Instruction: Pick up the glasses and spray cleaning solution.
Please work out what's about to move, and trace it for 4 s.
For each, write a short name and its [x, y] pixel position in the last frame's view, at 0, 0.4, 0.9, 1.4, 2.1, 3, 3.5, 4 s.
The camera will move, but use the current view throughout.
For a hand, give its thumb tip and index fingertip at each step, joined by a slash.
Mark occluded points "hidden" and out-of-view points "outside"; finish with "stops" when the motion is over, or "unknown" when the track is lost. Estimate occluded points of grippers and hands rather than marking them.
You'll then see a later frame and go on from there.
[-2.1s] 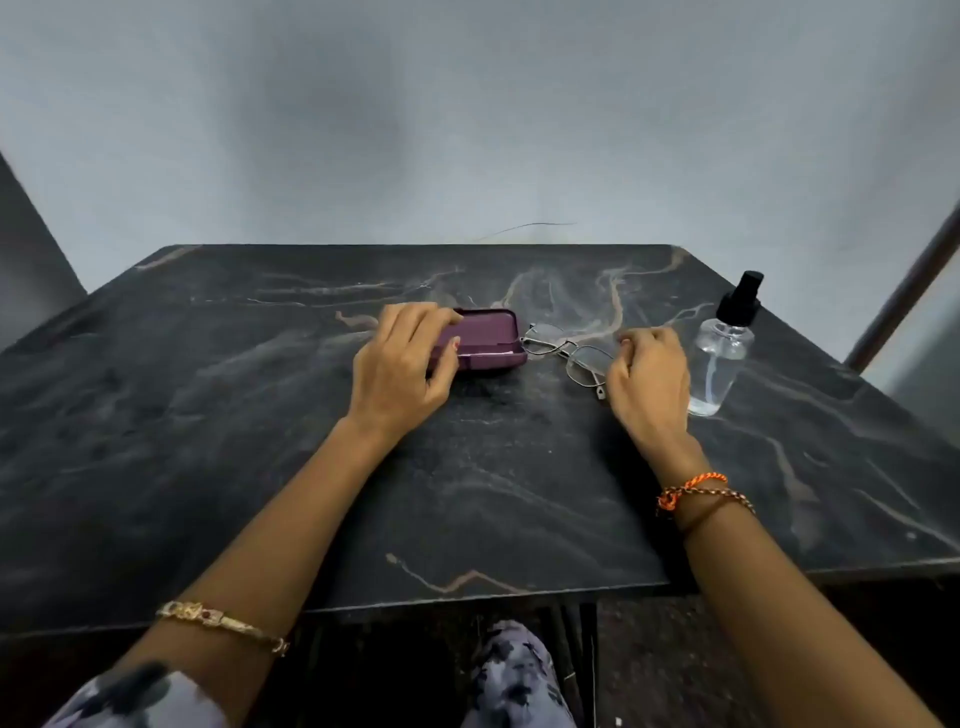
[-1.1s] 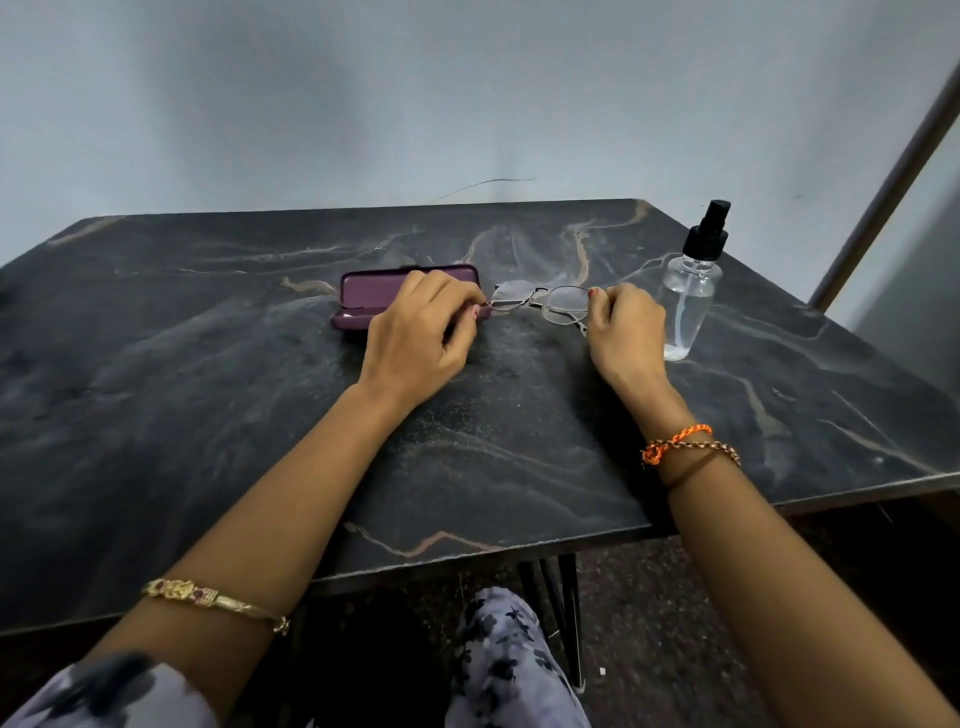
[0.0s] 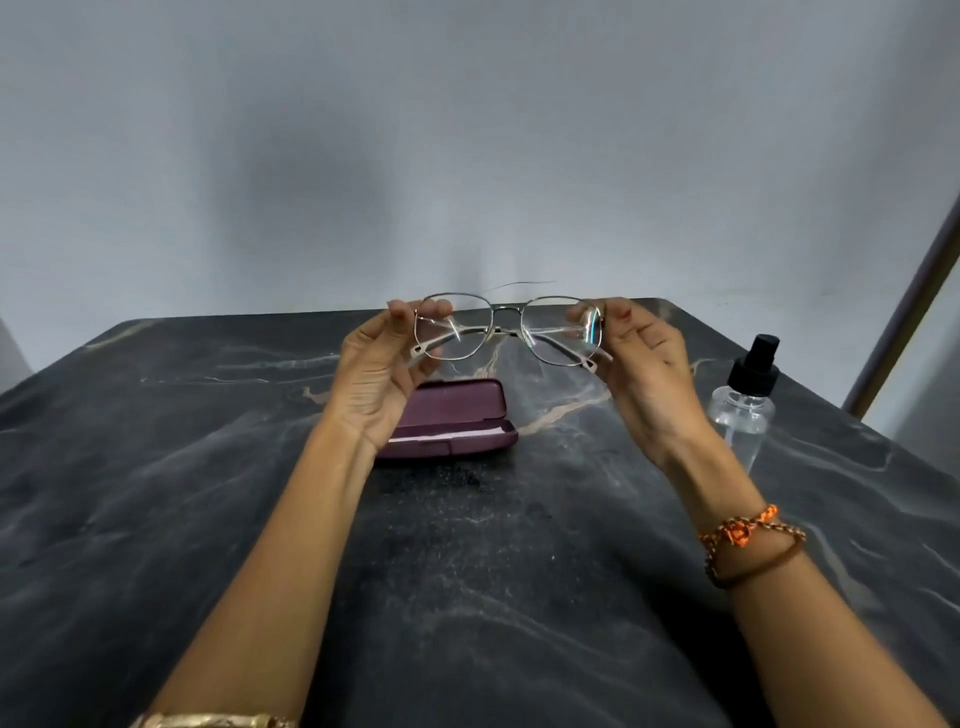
wire-frame eyeglasses: [507, 324] [526, 315] [540, 311] [551, 317] [656, 303] [604, 308] [619, 333] [619, 336]
clear spray bottle with black nozzle: [742, 413] [742, 413] [742, 413] [742, 413] [742, 413] [661, 384] [655, 401] [656, 406]
left hand: [410, 307]/[432, 310] [426, 307]/[419, 314] [454, 305]/[451, 301] [476, 322]/[475, 314] [584, 314]/[590, 294] [539, 324]/[536, 308] [552, 339]/[552, 329] [555, 345]/[552, 326]
right hand: [605, 305]/[569, 321] [636, 300]/[603, 319] [651, 278]/[628, 296] [658, 270]/[647, 284] [696, 401]/[766, 329] [626, 395]/[658, 292] [627, 408]/[650, 314] [626, 407]/[644, 320]

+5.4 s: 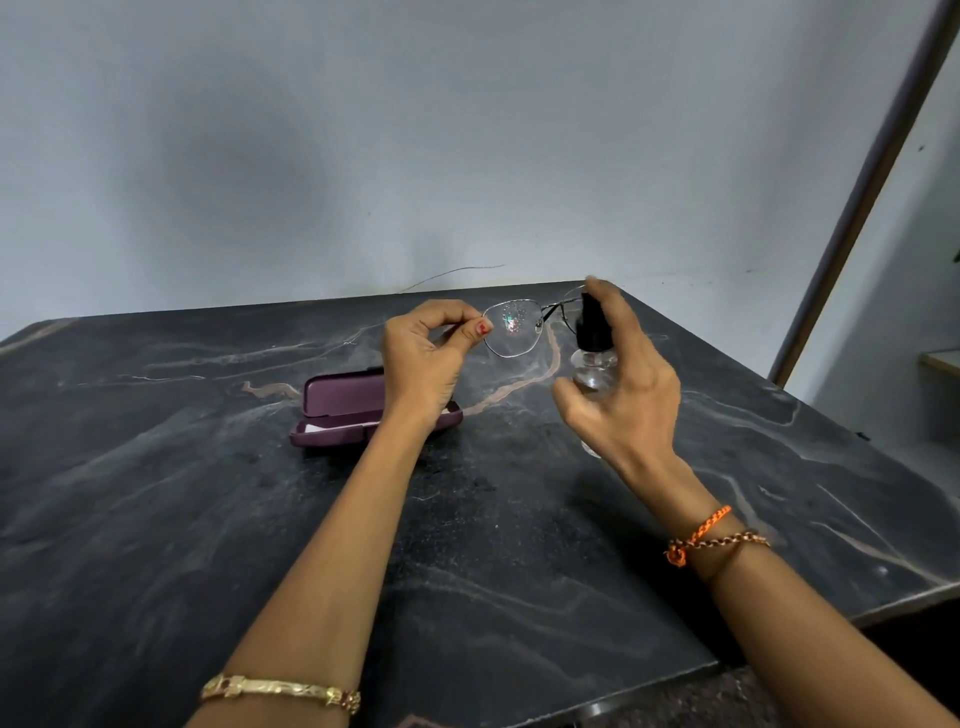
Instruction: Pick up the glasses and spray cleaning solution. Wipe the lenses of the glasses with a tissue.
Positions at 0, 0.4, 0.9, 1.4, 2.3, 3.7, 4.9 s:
wire-frame eyeglasses: [550, 314] [538, 305] [540, 309] [537, 303] [405, 284] [332, 302] [352, 300]
clear spray bottle with black nozzle: [594, 368] [643, 359] [652, 358] [636, 370] [646, 376] stops
white tissue: [348, 426] [348, 426] [348, 426] [348, 426] [348, 426] [356, 436] [440, 325]
left hand: [486, 326]/[486, 312] [475, 319]/[469, 305] [474, 320]/[470, 306] [469, 318]/[464, 302] [327, 300]/[320, 280] [262, 320]/[248, 310] [282, 324]/[269, 313]
right hand: [562, 377]/[586, 276] [622, 363]/[641, 274] [625, 361]/[669, 272] [607, 374]/[673, 282] [508, 371]/[500, 357] [440, 410]/[443, 415] [465, 313]/[450, 318]

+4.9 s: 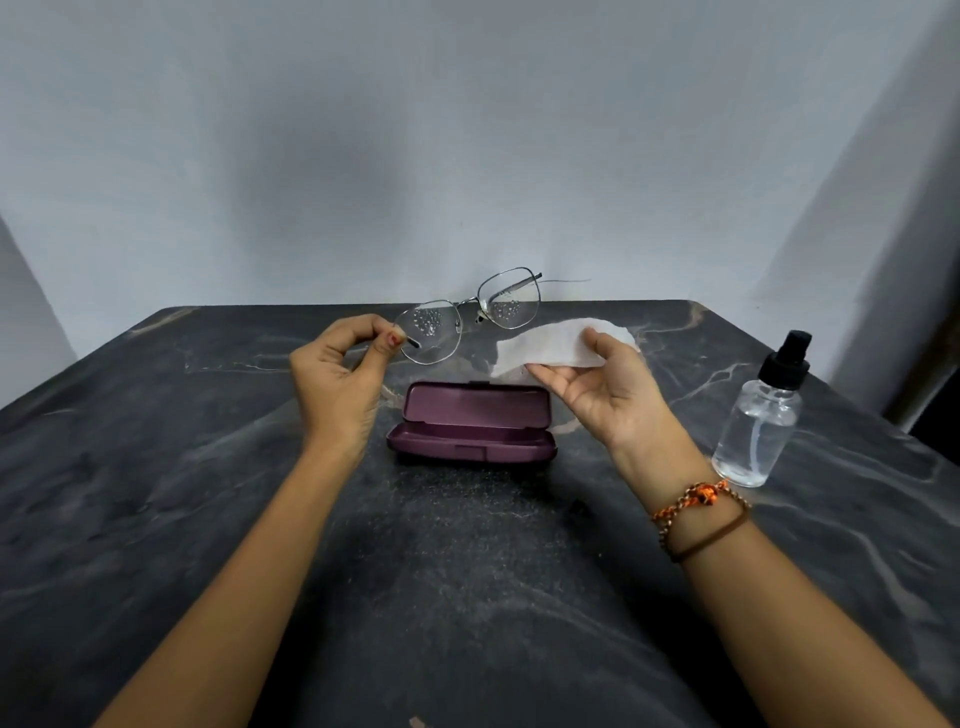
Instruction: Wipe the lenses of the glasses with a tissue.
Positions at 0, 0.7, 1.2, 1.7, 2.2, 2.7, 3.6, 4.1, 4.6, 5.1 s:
wire-frame eyeglasses: [470, 312] [488, 326] [500, 344] [502, 351] [497, 344] [511, 346] [514, 350] [512, 347] [487, 351] [505, 343]
white tissue: [558, 344] [558, 321] [541, 346] [544, 337] [544, 322] [564, 311] [563, 317] [563, 324] [539, 342] [559, 330]
left hand: [401, 331]/[395, 320] [424, 345]/[418, 326] [445, 355]/[443, 334] [447, 358]/[447, 332] [439, 354]/[436, 334] [445, 356]/[445, 334] [448, 356]/[444, 334] [442, 352]/[439, 331] stops
right hand: [570, 331]/[556, 335] [603, 312]/[566, 306] [548, 326]/[556, 319] [587, 308]/[552, 322] [541, 321]/[540, 309] [560, 314]/[555, 314] [551, 319]/[553, 311] [551, 323]/[560, 315] [520, 350]/[538, 323] [543, 330]/[552, 322]

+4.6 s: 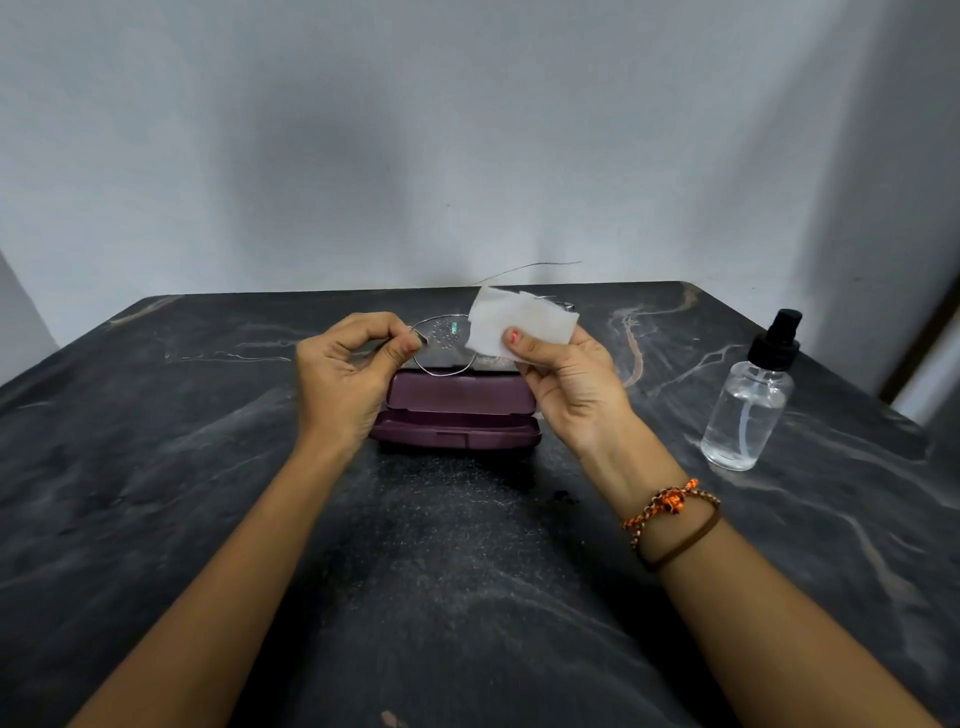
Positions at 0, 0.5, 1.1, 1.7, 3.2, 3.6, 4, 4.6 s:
wire-frame eyeglasses: [466, 335] [485, 326] [485, 327] [479, 324] [492, 335] [490, 331] [494, 333] [494, 338]
white tissue: [519, 324] [539, 311] [538, 308] [526, 327] [536, 310] [541, 307] [551, 312] [535, 306]
right hand: [501, 334]/[520, 305] [525, 313]/[535, 304] [523, 309]/[528, 300] [510, 341]/[524, 306] [518, 313]/[531, 307] [522, 310]/[530, 306] [531, 308]/[540, 309] [516, 314]/[533, 314]

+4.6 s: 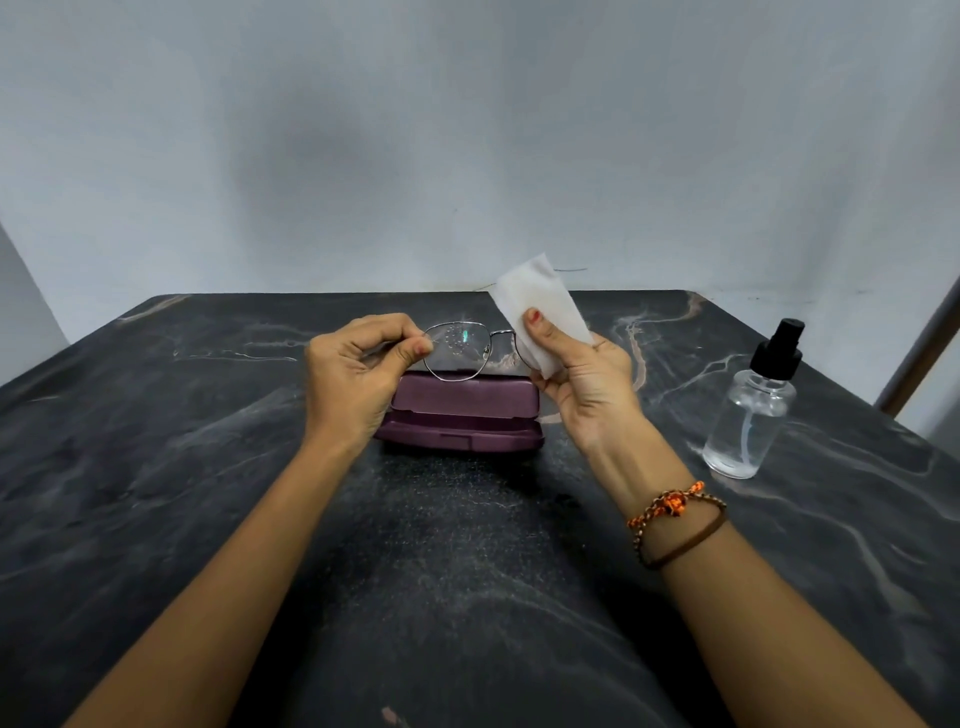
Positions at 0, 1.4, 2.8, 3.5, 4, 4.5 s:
wire-frame eyeglasses: [499, 342] [498, 297] [486, 283] [554, 296] [568, 295] [562, 314]
white tissue: [540, 311] [578, 298] [532, 315] [503, 320] [515, 316] [505, 322]
left hand: [429, 340]/[426, 317] [425, 313]/[407, 278] [430, 306]/[429, 300] [470, 326]/[457, 296] [472, 324]/[466, 302] [478, 330]/[472, 296]
right hand: [522, 318]/[538, 319] [572, 290]/[565, 297] [530, 317]/[521, 312] [484, 331]/[521, 307] [510, 322]/[548, 322] [493, 328]/[501, 311]

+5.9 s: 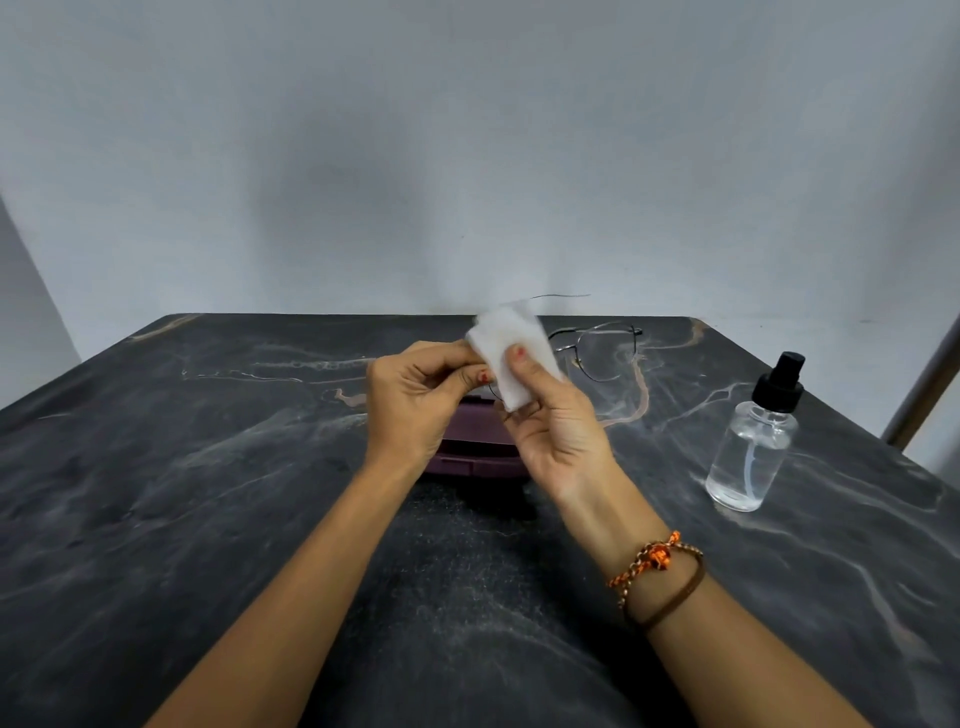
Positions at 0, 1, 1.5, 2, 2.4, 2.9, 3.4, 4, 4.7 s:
wire-frame eyeglasses: [571, 342] [572, 334] [561, 329] [575, 333] [571, 339] [576, 344] [578, 345] [568, 329] [560, 322]
left hand: [489, 367]/[481, 332] [489, 364]/[476, 326] [480, 356]/[460, 319] [487, 364]/[470, 326] [488, 363]/[476, 330] [491, 365]/[480, 329] [495, 366]/[481, 333] [488, 358]/[475, 323] [483, 359]/[469, 326]

